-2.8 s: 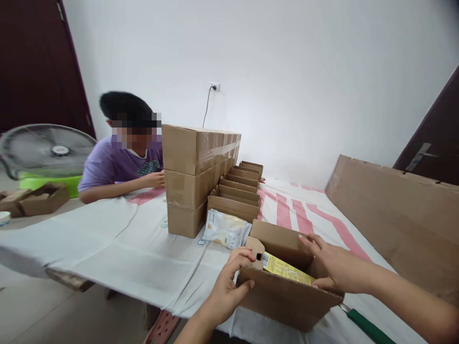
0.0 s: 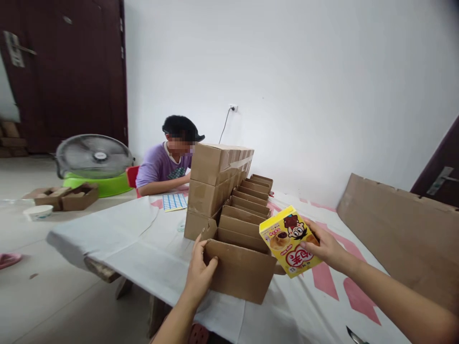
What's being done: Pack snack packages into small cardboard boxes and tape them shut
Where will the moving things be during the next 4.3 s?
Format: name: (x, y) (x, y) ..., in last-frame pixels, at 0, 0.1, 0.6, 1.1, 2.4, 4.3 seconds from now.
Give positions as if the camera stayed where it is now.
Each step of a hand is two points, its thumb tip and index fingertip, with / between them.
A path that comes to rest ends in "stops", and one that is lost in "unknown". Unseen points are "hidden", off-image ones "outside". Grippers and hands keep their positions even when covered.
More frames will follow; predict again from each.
small open cardboard box: (240, 263) (242, 264) (252, 262) (252, 262) (252, 262) hidden
yellow snack box: (290, 242) (292, 244) (290, 234) (268, 200) (255, 307) (229, 274)
left hand: (215, 254)/(212, 242) (215, 253)/(212, 241) (239, 230)/(231, 214) (262, 192)/(259, 190) (236, 316)/(236, 280) (210, 274)/(206, 253)
right hand: (300, 241)/(295, 221) (303, 251)/(297, 221) (306, 227)/(304, 217) (278, 198)/(279, 196) outside/(265, 298) unknown

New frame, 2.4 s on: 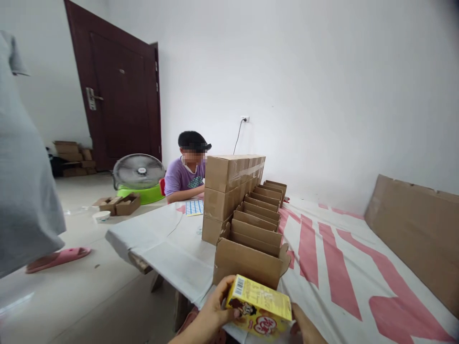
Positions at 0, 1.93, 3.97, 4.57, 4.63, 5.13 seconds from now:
small open cardboard box: (250, 257) hidden (253, 232) (250, 235) stops
yellow snack box: (258, 309) (237, 271) (244, 256) (242, 260) stops
left hand: (239, 313)/(242, 281) (219, 273)/(218, 254) (233, 256)/(231, 242) (221, 281)/(216, 267) (216, 283)/(211, 270) (184, 214)/(184, 206)

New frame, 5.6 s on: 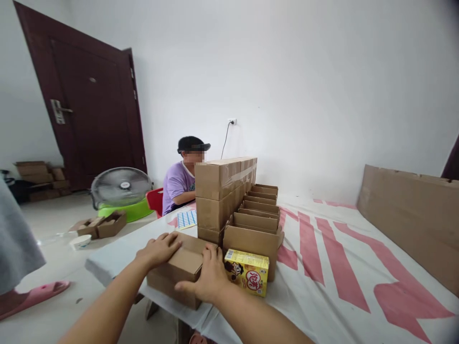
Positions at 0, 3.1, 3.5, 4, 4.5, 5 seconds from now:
small taped cardboard box: (181, 268) (308, 310) (308, 323) (310, 330) (309, 331) (308, 325)
green-handled utility knife: hidden (397, 319) (337, 281) (288, 279) (276, 282) (330, 301)
left hand: (181, 241)/(177, 235) (271, 296)/(277, 291) (270, 296)/(277, 289) (271, 297)/(276, 284) stops
right hand: (181, 282)/(199, 251) (390, 319)/(378, 301) (346, 286)/(329, 276) (295, 279)/(289, 281) (291, 285)/(277, 281) (334, 299)/(339, 309)

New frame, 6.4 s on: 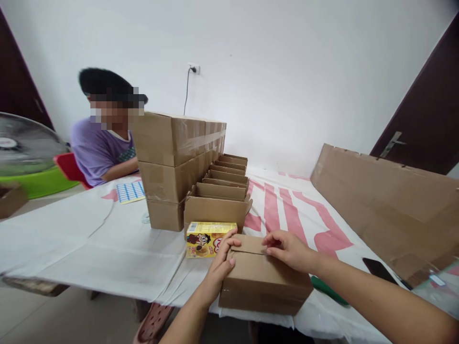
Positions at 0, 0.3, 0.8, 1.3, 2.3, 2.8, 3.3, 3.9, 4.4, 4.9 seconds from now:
small taped cardboard box: (265, 275) (261, 272) (259, 272) (262, 273) (267, 275) (273, 281) (274, 274) (273, 268) (275, 275) (279, 272)
blue snack bag: hidden hidden hidden hidden hidden hidden (265, 278) (265, 278) (259, 278) (278, 261)
left hand: (235, 260)/(240, 246) (234, 258)/(238, 247) (234, 256)/(237, 246) (235, 257)/(238, 246) (235, 260)/(240, 240) (250, 292)/(246, 291) (238, 291)/(252, 283) (234, 291)/(247, 291) (233, 292)/(245, 293) (242, 298)/(245, 276)
right hand: (268, 254)/(263, 248) (300, 254)/(301, 252) (324, 315)/(324, 307) (320, 316)/(313, 306) (356, 325)/(346, 320) (312, 293)/(313, 299) (301, 270)/(303, 266) (301, 292)/(289, 243) (281, 285)/(270, 277) (290, 259)/(284, 252)

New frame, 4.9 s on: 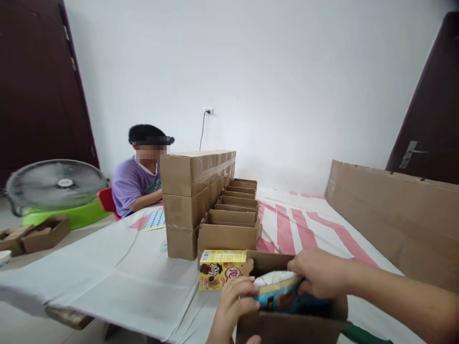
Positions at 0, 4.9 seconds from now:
small taped cardboard box: (290, 306) (235, 254)
blue snack bag: (287, 291) (248, 297)
left hand: (253, 336)/(255, 309) (205, 291)/(194, 272)
right hand: (303, 291)/(297, 283) (259, 303)/(255, 284)

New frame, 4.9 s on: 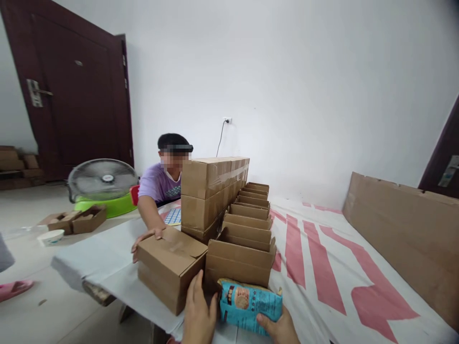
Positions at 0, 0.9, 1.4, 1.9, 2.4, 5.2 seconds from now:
blue snack bag: (250, 306) (246, 309) (234, 301) (240, 301) (238, 300) (226, 290)
left hand: (210, 293)/(201, 272) (230, 278)/(222, 273) (214, 273)/(206, 266) (224, 273)/(212, 261) (219, 274)/(209, 264) (213, 273)/(214, 270)

